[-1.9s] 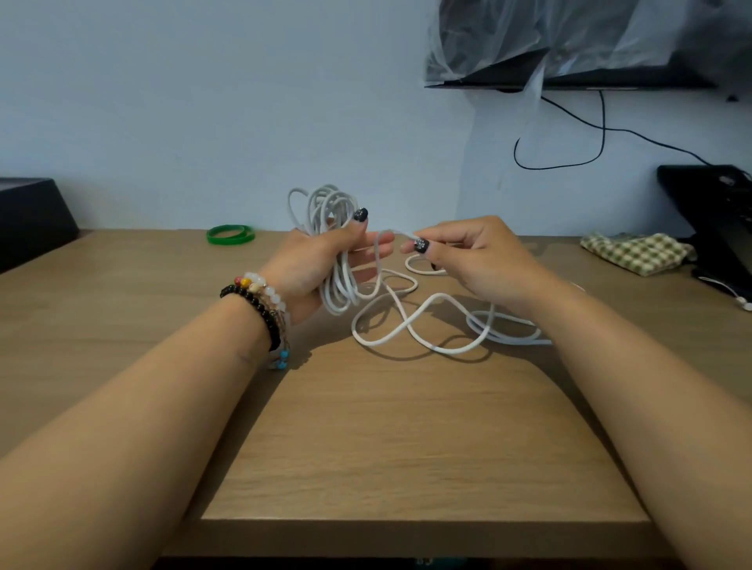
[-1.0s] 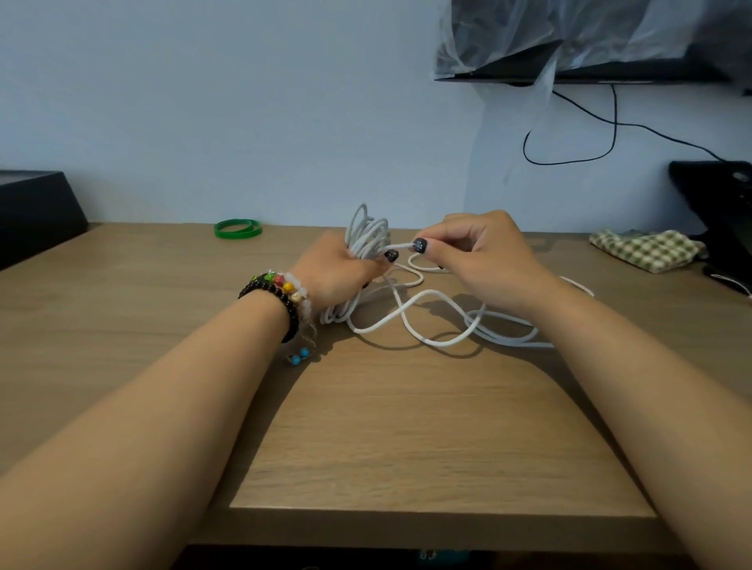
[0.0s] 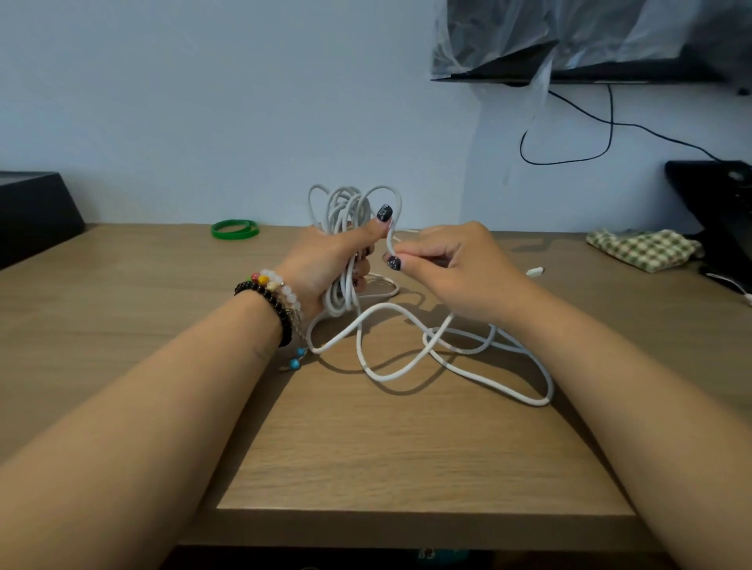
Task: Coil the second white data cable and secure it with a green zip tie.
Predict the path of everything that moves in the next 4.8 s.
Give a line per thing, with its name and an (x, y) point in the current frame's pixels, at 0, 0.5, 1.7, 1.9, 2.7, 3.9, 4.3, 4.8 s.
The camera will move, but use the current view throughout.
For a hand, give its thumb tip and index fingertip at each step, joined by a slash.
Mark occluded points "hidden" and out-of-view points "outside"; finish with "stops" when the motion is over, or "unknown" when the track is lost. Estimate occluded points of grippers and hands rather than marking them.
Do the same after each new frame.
white data cable: (347, 241) (359, 234) (305, 204) (313, 203) (312, 222) (350, 253) (327, 234) (346, 219)
left hand: (396, 219)/(388, 239) (398, 243)/(385, 246) (344, 181)/(327, 193) (357, 192)/(346, 201) (311, 144)/(314, 185) (370, 203)/(388, 223) (322, 179)/(331, 202) (383, 186)/(366, 229)
right hand: (397, 256)/(380, 252) (382, 273)/(375, 286) (382, 258)/(377, 276) (382, 260)/(379, 277) (418, 227)/(422, 248) (402, 261)/(392, 260) (407, 269)/(404, 278) (397, 253)/(384, 268)

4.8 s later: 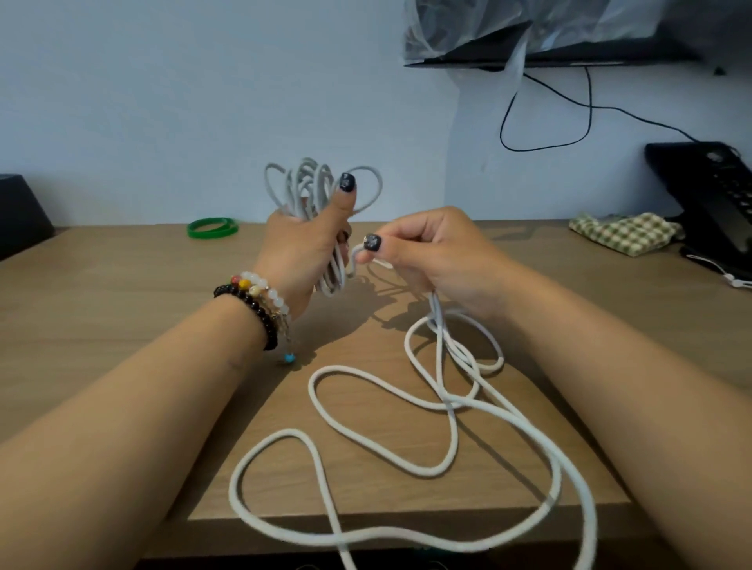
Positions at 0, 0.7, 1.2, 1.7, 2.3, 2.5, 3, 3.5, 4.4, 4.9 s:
white data cable: (317, 212) (343, 233) (352, 240) (278, 202) (316, 222) (325, 225) (325, 226) (326, 215) (285, 215) (331, 245)
left hand: (354, 176)/(340, 222) (382, 271)/(360, 262) (386, 280)/(377, 275) (321, 211)/(305, 215) (364, 249)/(366, 218) (367, 258)/(370, 235) (364, 217)/(385, 233) (371, 215)/(397, 220) (306, 165)/(301, 187) (358, 275)/(340, 280)
right hand: (371, 246)/(358, 261) (393, 242)/(384, 252) (386, 257)/(382, 260) (419, 227)/(414, 230) (405, 220)/(395, 223) (406, 219)/(392, 219) (402, 210)/(391, 226) (375, 219)/(381, 279) (384, 289)/(378, 286) (439, 218)/(438, 209)

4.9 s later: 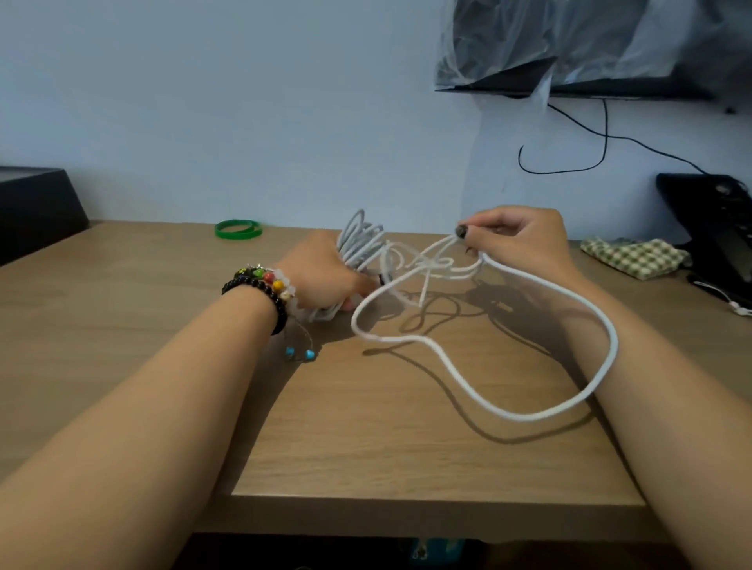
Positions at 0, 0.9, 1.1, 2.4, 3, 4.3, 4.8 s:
white data cable: (360, 253) (346, 235) (352, 239) (274, 191) (156, 192) (242, 292) (258, 279)
left hand: (383, 283)/(366, 287) (382, 247)/(370, 266) (390, 273)/(383, 278) (309, 207)/(282, 232) (215, 227)/(196, 253) (289, 299)/(288, 302) (298, 276)/(292, 284)
right hand: (462, 234)/(463, 225) (485, 222)/(486, 214) (462, 232)/(463, 226) (590, 140)/(585, 153) outside (362, 304)/(370, 337) (449, 310)/(450, 270)

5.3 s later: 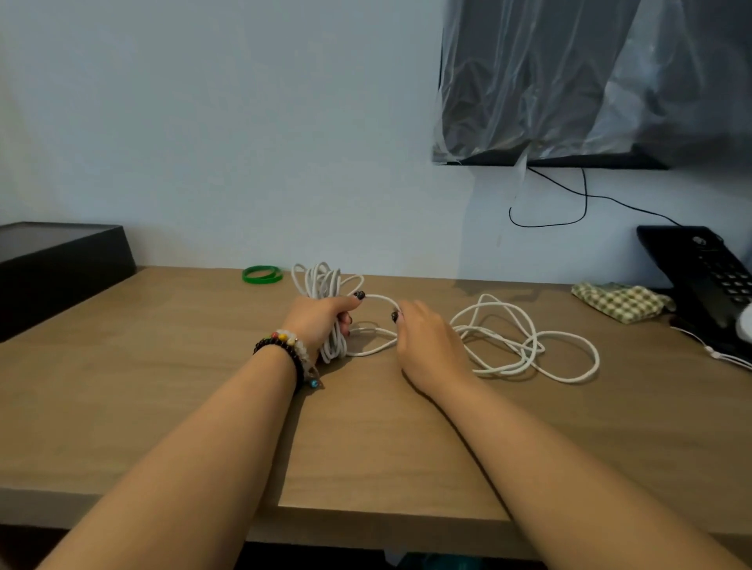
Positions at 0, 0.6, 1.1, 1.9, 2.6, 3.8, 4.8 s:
white data cable: (325, 296) (368, 304) (378, 306) (351, 299) (359, 287) (327, 282) (341, 299)
left hand: (360, 300)/(351, 315) (396, 326)/(395, 321) (400, 324)/(397, 324) (380, 275)/(381, 303) (391, 286)/(393, 297) (326, 233)/(335, 260) (355, 253)/(355, 279)
right hand: (403, 313)/(397, 320) (414, 286)/(404, 293) (414, 273)/(408, 281) (389, 294)/(380, 293) (379, 294)/(382, 335) (345, 358)/(358, 373) (374, 319)/(371, 324)

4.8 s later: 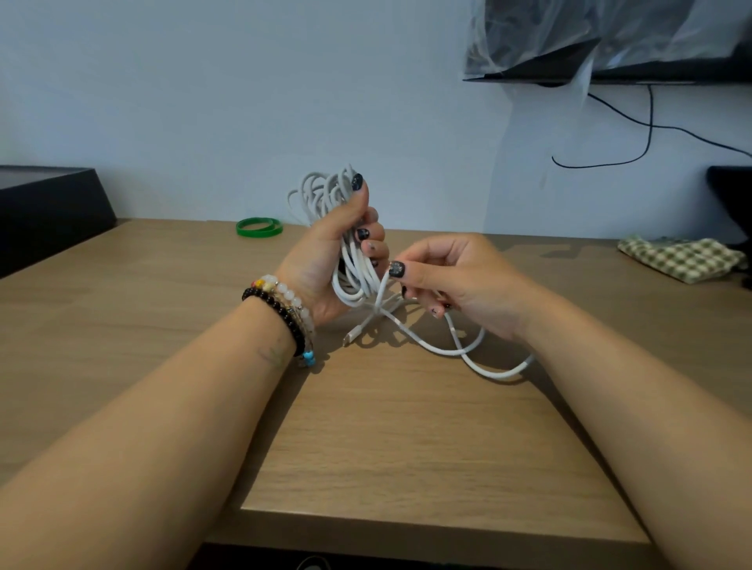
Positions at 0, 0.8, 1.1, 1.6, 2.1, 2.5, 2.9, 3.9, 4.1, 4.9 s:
white data cable: (350, 247) (371, 256) (373, 245) (308, 221) (355, 225) (408, 263) (371, 238) (362, 232) (348, 221) (333, 225)
left hand: (368, 185)/(367, 221) (399, 212)/(401, 246) (414, 237)/(408, 259) (319, 174)/(319, 201) (400, 236)/(388, 237) (426, 298)/(416, 291) (398, 250)/(392, 251) (398, 226)/(400, 233) (374, 207)/(375, 215) (366, 192)/(359, 208)
right hand: (392, 273)/(388, 279) (400, 259)/(419, 268) (399, 268)/(417, 274) (434, 221)/(440, 247) (445, 220)/(444, 230) (444, 201)/(444, 210) (424, 229)/(405, 208) (402, 252)/(407, 292) (402, 249)/(403, 293) (409, 258)/(421, 284)

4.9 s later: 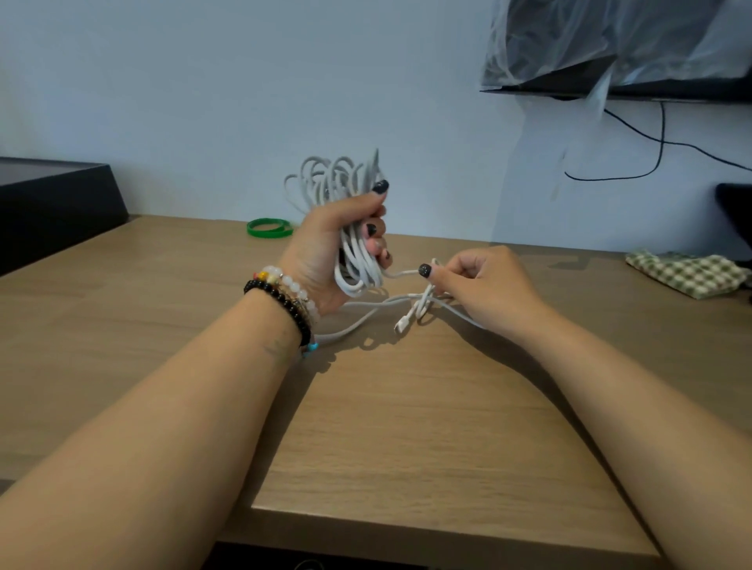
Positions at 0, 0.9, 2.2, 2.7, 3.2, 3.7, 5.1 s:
white data cable: (349, 229) (343, 220) (392, 267) (364, 243) (363, 242) (388, 254) (253, 226)
left hand: (384, 197)/(377, 214) (371, 187)/(365, 209) (433, 263)/(450, 272) (395, 224)/(391, 228) (398, 227)/(399, 225) (425, 259)/(430, 269) (286, 207)/(291, 221)
right hand: (422, 264)/(433, 290) (440, 257)/(417, 271) (441, 248)/(440, 247) (433, 238)/(436, 251) (470, 230)/(462, 240) (461, 234)/(455, 224) (574, 279)/(555, 258)

